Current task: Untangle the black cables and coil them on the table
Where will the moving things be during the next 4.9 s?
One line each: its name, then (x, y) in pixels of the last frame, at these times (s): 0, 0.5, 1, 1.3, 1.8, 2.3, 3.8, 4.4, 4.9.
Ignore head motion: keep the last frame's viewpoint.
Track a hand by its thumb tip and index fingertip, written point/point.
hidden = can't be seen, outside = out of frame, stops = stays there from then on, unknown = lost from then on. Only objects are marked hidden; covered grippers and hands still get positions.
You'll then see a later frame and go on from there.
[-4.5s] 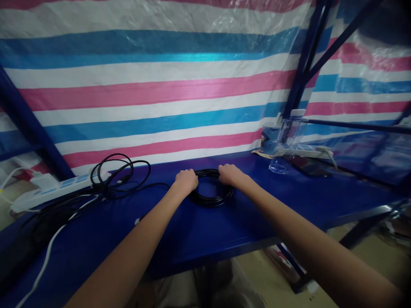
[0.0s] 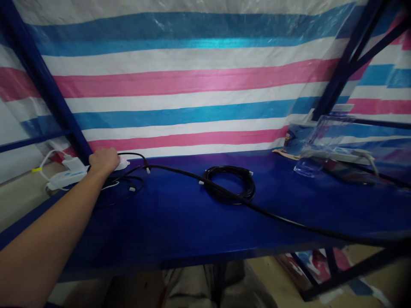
black HDMI cable: hidden hidden (216, 140) (192, 151) (177, 162) (173, 172) (188, 161) (184, 164) (179, 157)
thin black cable: (123, 175) (118, 183) stops
left hand: (123, 156)/(113, 160) (124, 142)/(128, 134) (190, 107)/(206, 127) (202, 135)/(200, 136) (173, 150)/(173, 147) (172, 159)/(166, 165) (180, 158)/(176, 158) (170, 148)/(172, 154) (168, 152)/(167, 150)

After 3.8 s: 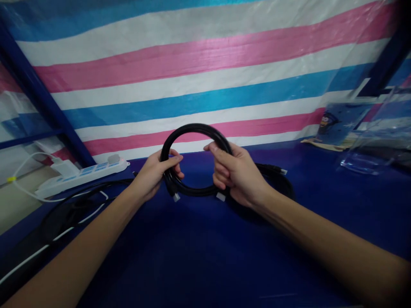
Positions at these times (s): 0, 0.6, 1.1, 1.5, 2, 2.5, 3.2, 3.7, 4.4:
black HDMI cable: (196, 160) (190, 164) (182, 155) (186, 177) (210, 141) (194, 142) (194, 177) stops
left hand: (184, 156)/(179, 156) (171, 143)/(173, 151) (168, 149)/(165, 145) (176, 158)/(175, 154) (173, 144)/(183, 143) (179, 147)/(170, 168) (178, 155)/(178, 165) (184, 163)/(180, 165) (188, 162)/(184, 165)
right hand: (207, 146)/(205, 152) (204, 153)/(204, 154) (199, 156)/(203, 152) (198, 165)/(196, 153) (235, 117)/(229, 123) (212, 145)/(213, 142) (203, 158)/(193, 162) (200, 163)/(197, 166) (202, 166)/(197, 168)

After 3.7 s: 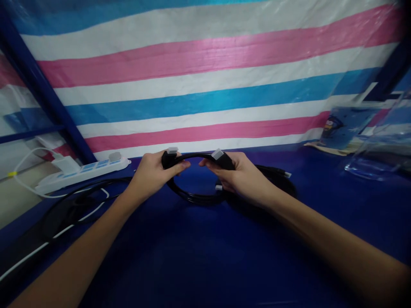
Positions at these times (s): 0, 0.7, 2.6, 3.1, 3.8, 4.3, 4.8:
black HDMI cable: (198, 177) (199, 178) (259, 183) stops
thin black cable: (93, 198) (93, 198) (93, 198) (99, 183) (110, 153) (163, 176) (161, 161)
left hand: (189, 163)/(184, 164) (193, 162)/(189, 165) (242, 174)/(232, 172) (176, 159)/(167, 157) (96, 106)/(103, 111) (145, 142)/(143, 159) (150, 144)/(155, 149)
right hand: (206, 164)/(202, 167) (207, 166)/(202, 168) (270, 173)/(264, 168) (317, 158)/(306, 160) (173, 182)/(175, 150) (198, 151)/(186, 130) (239, 90)/(242, 112)

